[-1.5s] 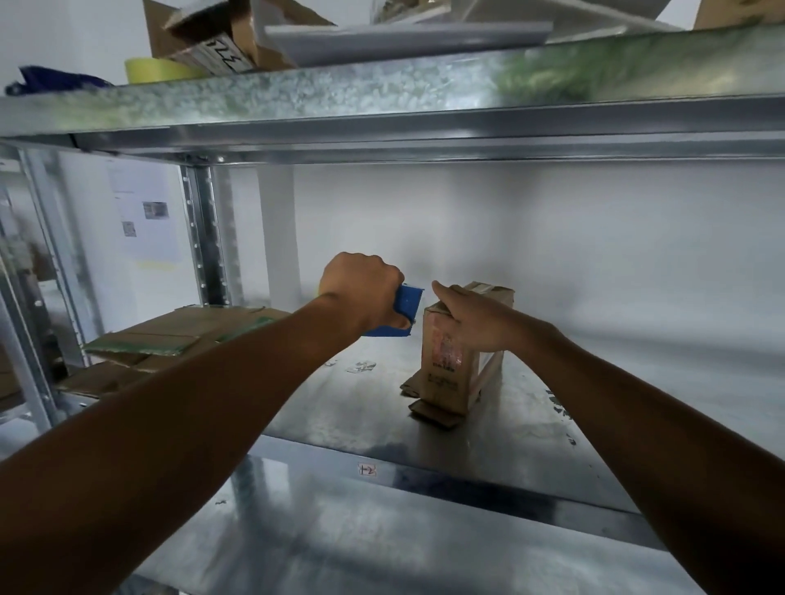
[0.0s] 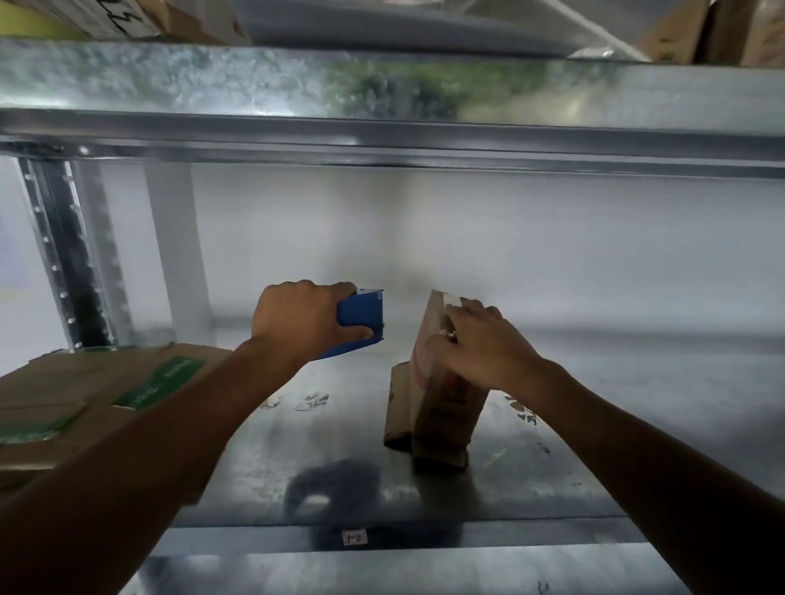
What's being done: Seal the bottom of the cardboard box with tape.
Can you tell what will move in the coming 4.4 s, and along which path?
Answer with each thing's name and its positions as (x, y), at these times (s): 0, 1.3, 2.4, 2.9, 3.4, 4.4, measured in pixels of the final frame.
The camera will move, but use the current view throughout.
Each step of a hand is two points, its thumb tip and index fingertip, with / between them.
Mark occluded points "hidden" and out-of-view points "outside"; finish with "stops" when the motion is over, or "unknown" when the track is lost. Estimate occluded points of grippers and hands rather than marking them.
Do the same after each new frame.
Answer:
blue tape dispenser: (347, 321) (316, 306) (304, 307) (318, 304) (331, 299) (336, 295)
narrow cardboard box with red print: (442, 380) (415, 370) (422, 368) (402, 359) stops
left hand: (370, 324)/(348, 294) (339, 312)/(332, 271) (319, 318)/(317, 268) (332, 313)/(333, 262) (344, 310)/(346, 260) (347, 308)/(349, 250)
right hand: (433, 340)/(448, 340) (393, 343)/(406, 316) (365, 355)/(392, 316) (421, 357)/(399, 316) (416, 300)/(403, 292) (408, 285)/(401, 283)

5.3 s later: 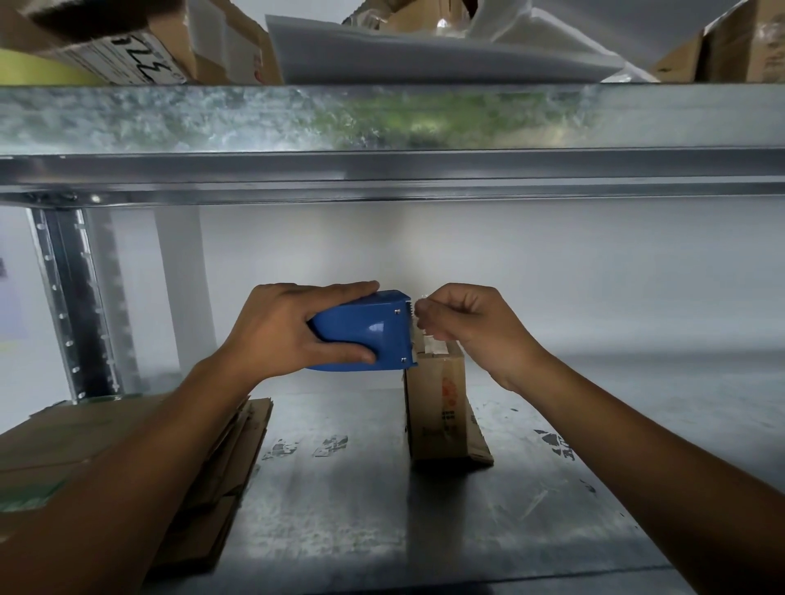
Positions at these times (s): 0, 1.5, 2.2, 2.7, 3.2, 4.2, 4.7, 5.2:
blue tape dispenser: (356, 330) (330, 365) (334, 364) (320, 362) (324, 365) (312, 361) (342, 373) (333, 396)
narrow cardboard box with red print: (438, 393) (438, 393) (438, 393) (425, 390) (426, 392) (423, 397) stops
left hand: (369, 348)/(366, 281) (362, 361)/(368, 334) (360, 360)/(367, 329) (347, 358)/(354, 326) (346, 368)/(355, 334) (359, 372)/(332, 348) (361, 359)/(330, 351) (331, 385)/(320, 369)
right hand: (418, 305)/(416, 316) (463, 359)/(465, 382) (448, 302)/(429, 297) (411, 342)/(394, 328) (413, 364)/(399, 347) (409, 363)/(398, 349) (427, 372)/(381, 354) (397, 374)/(395, 374)

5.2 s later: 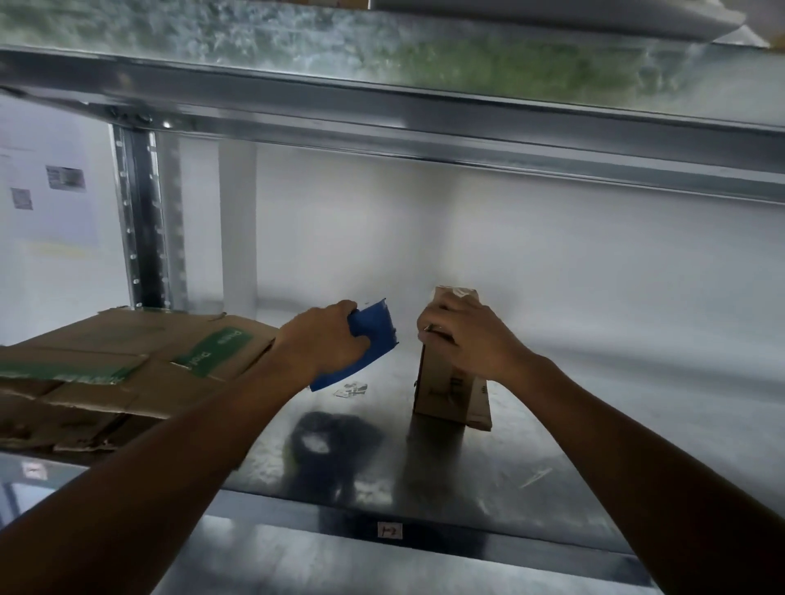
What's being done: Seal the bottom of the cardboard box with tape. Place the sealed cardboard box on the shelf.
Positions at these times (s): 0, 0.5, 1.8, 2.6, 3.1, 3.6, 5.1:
blue tape dispenser: (362, 341) (352, 370) (348, 382) stops
narrow cardboard box with red print: (448, 359) (460, 359) (455, 342) (444, 353) (446, 359) (459, 341) (706, 504)
left hand: (360, 332)/(352, 316) (356, 359)/(329, 344) (437, 298)/(442, 291) (439, 286)/(435, 283) (441, 289)/(442, 288) (478, 264)/(471, 283) (638, 346)/(644, 380)
right hand: (425, 333)/(423, 333) (430, 327)/(422, 299) (483, 323)/(486, 295) (449, 279)/(449, 274) (455, 294)/(451, 289) (487, 285)/(482, 276) (678, 365)/(621, 352)

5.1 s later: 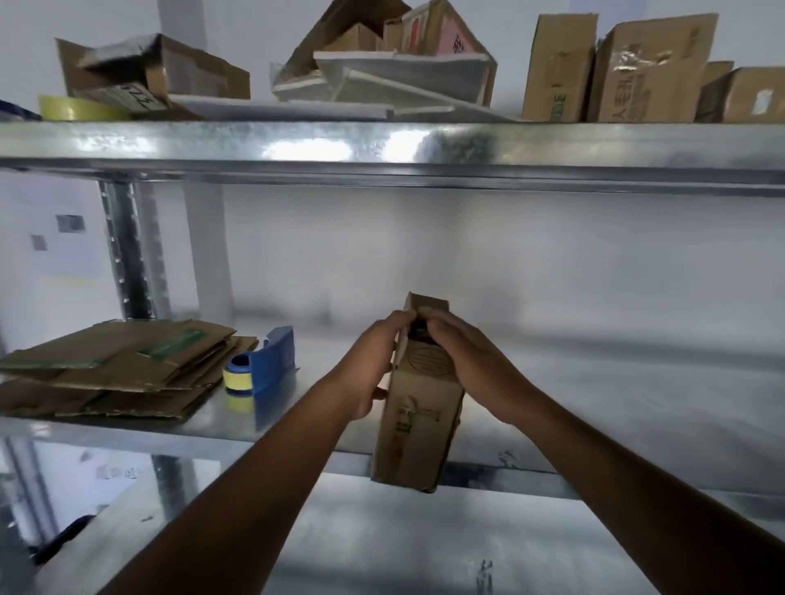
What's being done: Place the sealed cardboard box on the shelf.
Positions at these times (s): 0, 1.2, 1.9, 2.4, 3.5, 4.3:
narrow cardboard box with red print: (418, 399) (449, 410) (448, 401) (427, 389) (417, 380) (589, 379)
left hand: (414, 310)/(433, 334) (448, 385)/(414, 337) (424, 331)/(406, 318) (443, 320)/(438, 302) (407, 332)/(418, 327) (593, 342)/(581, 330)
right hand: (430, 319)/(408, 315) (483, 387)/(472, 335) (469, 389)/(479, 321) (445, 376)/(439, 346) (437, 356)/(449, 337) (625, 365)/(603, 361)

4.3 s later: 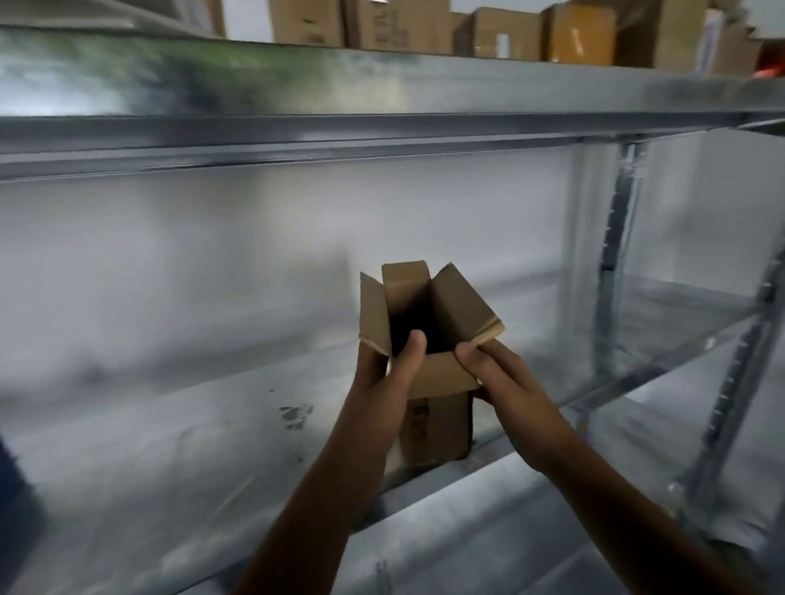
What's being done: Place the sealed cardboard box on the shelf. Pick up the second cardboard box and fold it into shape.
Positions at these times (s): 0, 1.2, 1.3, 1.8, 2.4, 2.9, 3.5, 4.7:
narrow cardboard box with red print: (429, 371) (673, 271) (669, 264) (677, 254) (682, 254) (682, 254) hidden hidden
left hand: (423, 330)/(408, 314) (655, 244)/(635, 238) (655, 239)/(635, 239) (667, 230)/(641, 237) (673, 234)/(659, 238) (625, 313)/(601, 307) (470, 450)/(423, 435) outside
right hand: (458, 344)/(437, 343) (716, 294)/(712, 275) (710, 288)/(706, 271) (696, 282)/(702, 251) (721, 259)/(730, 235) (659, 303)/(632, 287) (499, 427)/(461, 397) outside

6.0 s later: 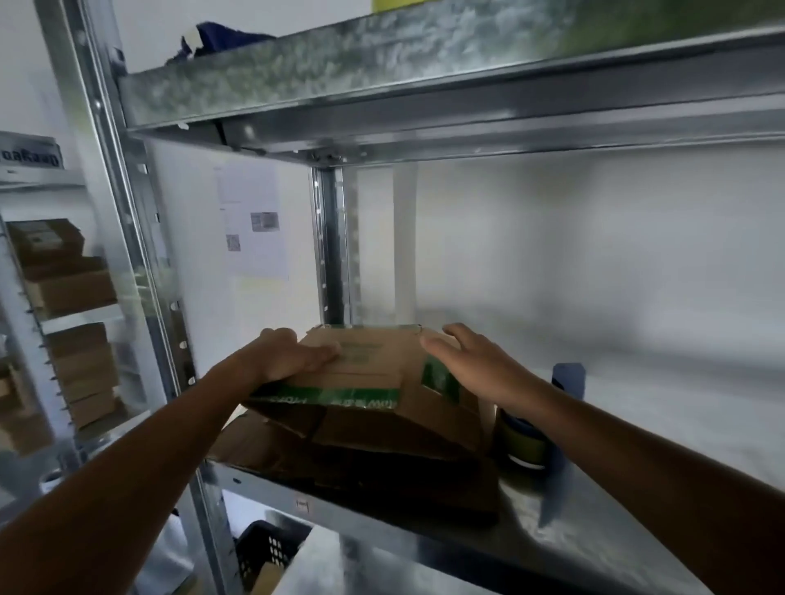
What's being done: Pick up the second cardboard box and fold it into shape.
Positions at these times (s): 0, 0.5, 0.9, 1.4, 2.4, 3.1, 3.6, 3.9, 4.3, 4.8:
cardboard box with green tape: (362, 374) (384, 334) (449, 318) outside outside outside outside outside outside outside
left hand: (336, 345)/(297, 359) (346, 292)/(332, 302) (397, 245)/(405, 245) (781, 186)/(721, 193) outside/(741, 263) outside outside outside outside outside/(765, 294)
right hand: (424, 332)/(435, 322) (432, 291)/(446, 261) (520, 262)/(537, 206) outside outside outside outside outside outside outside

